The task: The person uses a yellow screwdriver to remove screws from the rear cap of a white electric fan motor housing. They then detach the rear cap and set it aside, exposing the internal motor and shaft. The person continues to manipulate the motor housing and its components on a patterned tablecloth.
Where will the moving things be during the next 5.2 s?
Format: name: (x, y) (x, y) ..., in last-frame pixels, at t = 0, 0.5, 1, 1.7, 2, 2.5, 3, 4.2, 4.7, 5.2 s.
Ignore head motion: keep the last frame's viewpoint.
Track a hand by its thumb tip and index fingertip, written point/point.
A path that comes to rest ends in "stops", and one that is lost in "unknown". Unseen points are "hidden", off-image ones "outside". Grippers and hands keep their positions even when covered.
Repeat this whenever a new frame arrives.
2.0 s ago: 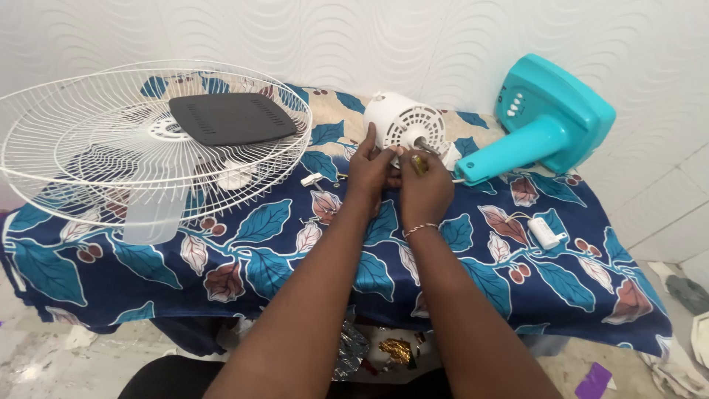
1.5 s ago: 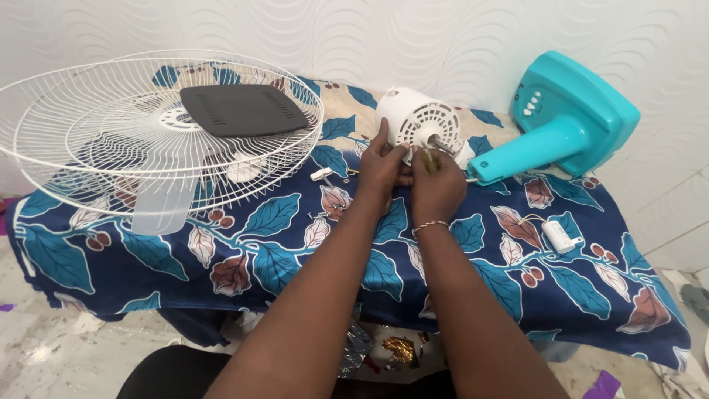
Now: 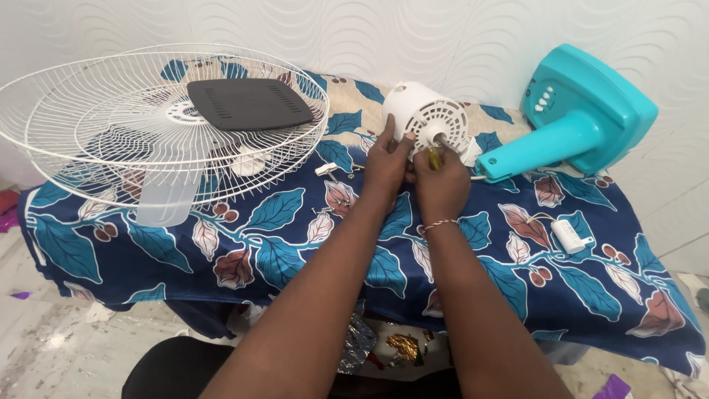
yellow screwdriver: (434, 158) (424, 163) (414, 167) (401, 183) (392, 190) (369, 191) (378, 191) (424, 172) (427, 173) (413, 174)
white fan motor housing: (427, 116) (417, 119) (412, 122) (412, 130) (412, 130) (412, 130) (412, 130) (414, 125) stops
left hand: (414, 137)/(394, 120) (397, 144)/(382, 130) (388, 159)/(383, 135) (331, 171)/(343, 161) (331, 176)/(348, 166) (332, 177)/(348, 167) (342, 177)/(350, 168) (395, 171)/(399, 112) (388, 160)/(396, 112) (391, 167)/(397, 111)
right hand: (420, 151)/(436, 147) (407, 156)/(420, 157) (397, 167)/(410, 169) (380, 187)/(395, 184) (375, 197)/(384, 189) (355, 195)/(359, 186) (362, 187)/(366, 183) (409, 162)/(416, 153) (412, 162)/(421, 152) (403, 164)/(414, 151)

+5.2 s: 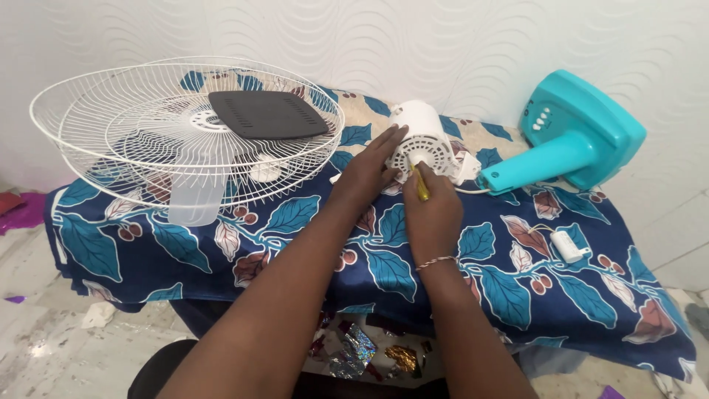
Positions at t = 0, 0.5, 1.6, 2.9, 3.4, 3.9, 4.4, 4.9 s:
yellow screwdriver: (420, 183) (411, 165) hidden hidden (409, 172) (408, 168) (408, 174) (415, 169)
left hand: (398, 177)/(406, 126) (391, 173)/(404, 126) stops
right hand: (411, 174)/(421, 162) (419, 158)/(409, 157) (384, 177)/(392, 181) (406, 179)/(413, 174) (407, 180)/(415, 183) (412, 168)/(432, 172) (403, 176)/(410, 170) (413, 178)/(424, 184)

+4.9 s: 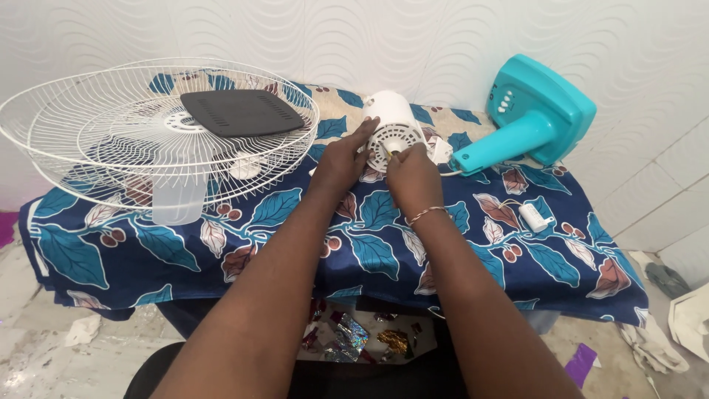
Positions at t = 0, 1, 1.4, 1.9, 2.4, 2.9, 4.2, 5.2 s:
yellow screwdriver: (394, 154) (378, 172) (382, 168) (386, 167) (385, 167) (383, 171) (383, 162) (382, 171)
right hand: (392, 162)/(403, 167) (374, 157)/(367, 155) (387, 170)/(372, 169) (392, 169)/(375, 167) (390, 168)/(369, 163) (387, 171)/(370, 164) (376, 164)/(371, 156) (385, 175)/(366, 167)

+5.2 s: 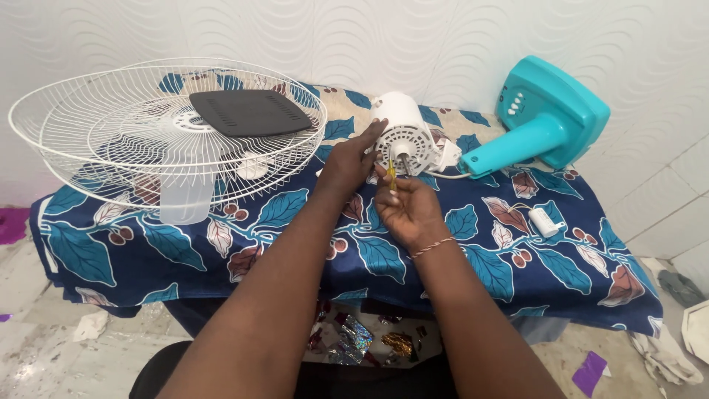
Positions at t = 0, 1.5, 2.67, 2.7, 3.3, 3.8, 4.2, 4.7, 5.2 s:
yellow screwdriver: (391, 173) (389, 174) (385, 180) (387, 181) (392, 181) (392, 175) (385, 183) (395, 187) (390, 186)

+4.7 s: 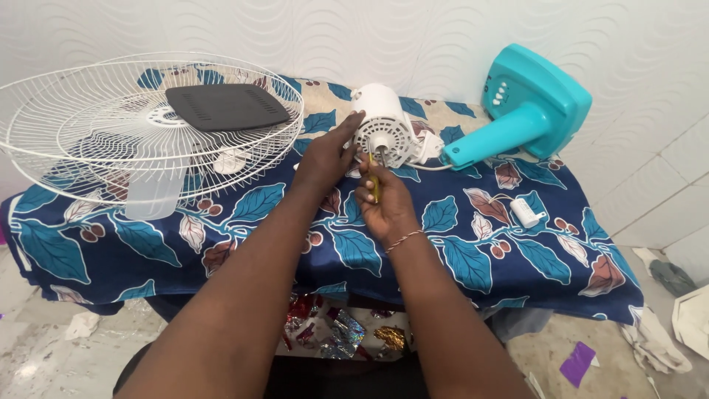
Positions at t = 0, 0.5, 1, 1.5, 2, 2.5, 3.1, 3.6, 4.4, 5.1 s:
yellow screwdriver: (373, 180) (367, 177) (371, 178) (374, 176) (377, 175) (378, 177) (376, 179) (372, 175) (351, 174) (340, 174)
left hand: (358, 146)/(363, 109) (359, 146)/(362, 111) (360, 152)/(366, 139) (363, 146)/(366, 136) (364, 143)/(364, 129) (366, 146)/(366, 132) (320, 187)/(317, 178) (310, 179)/(315, 175) (307, 177)/(314, 167) (313, 177)/(315, 167)
right hand: (373, 162)/(362, 155) (367, 167)/(363, 158) (371, 165)/(368, 160) (373, 162)/(370, 164) (375, 162)/(370, 159) (378, 163)/(371, 162) (375, 163)/(369, 160) (372, 163)/(366, 161) (350, 178)/(353, 162) (347, 185)/(345, 176)

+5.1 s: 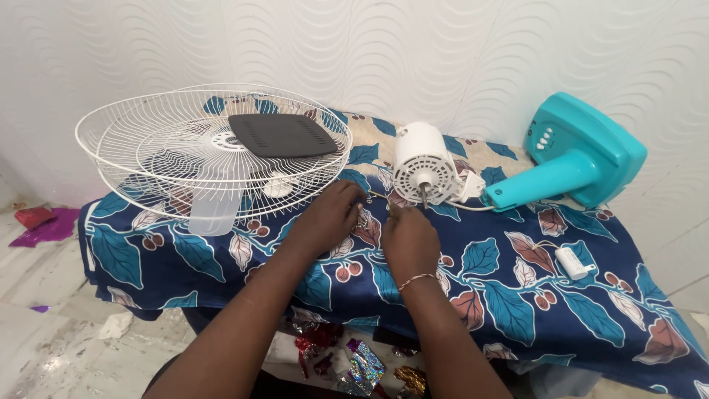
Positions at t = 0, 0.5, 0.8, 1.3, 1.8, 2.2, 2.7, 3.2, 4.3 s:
yellow screwdriver: (391, 207) (366, 202) (370, 202) (397, 208) (397, 208) (397, 208) (397, 208) hidden hidden
left hand: (360, 206)/(363, 197) (360, 206)/(362, 196) (360, 206)/(362, 197) (362, 215)/(363, 195) (375, 211)/(377, 189) (439, 221)/(424, 149) (430, 205)/(410, 147) (427, 202)/(412, 146) (432, 208)/(407, 147)
right hand: (392, 216)/(390, 207) (379, 221)/(374, 202) (378, 224)/(376, 202) (446, 195)/(443, 187) (440, 193)/(458, 179) (435, 196)/(455, 174) (440, 193)/(455, 177) (444, 186)/(456, 171) (409, 185)/(434, 146)

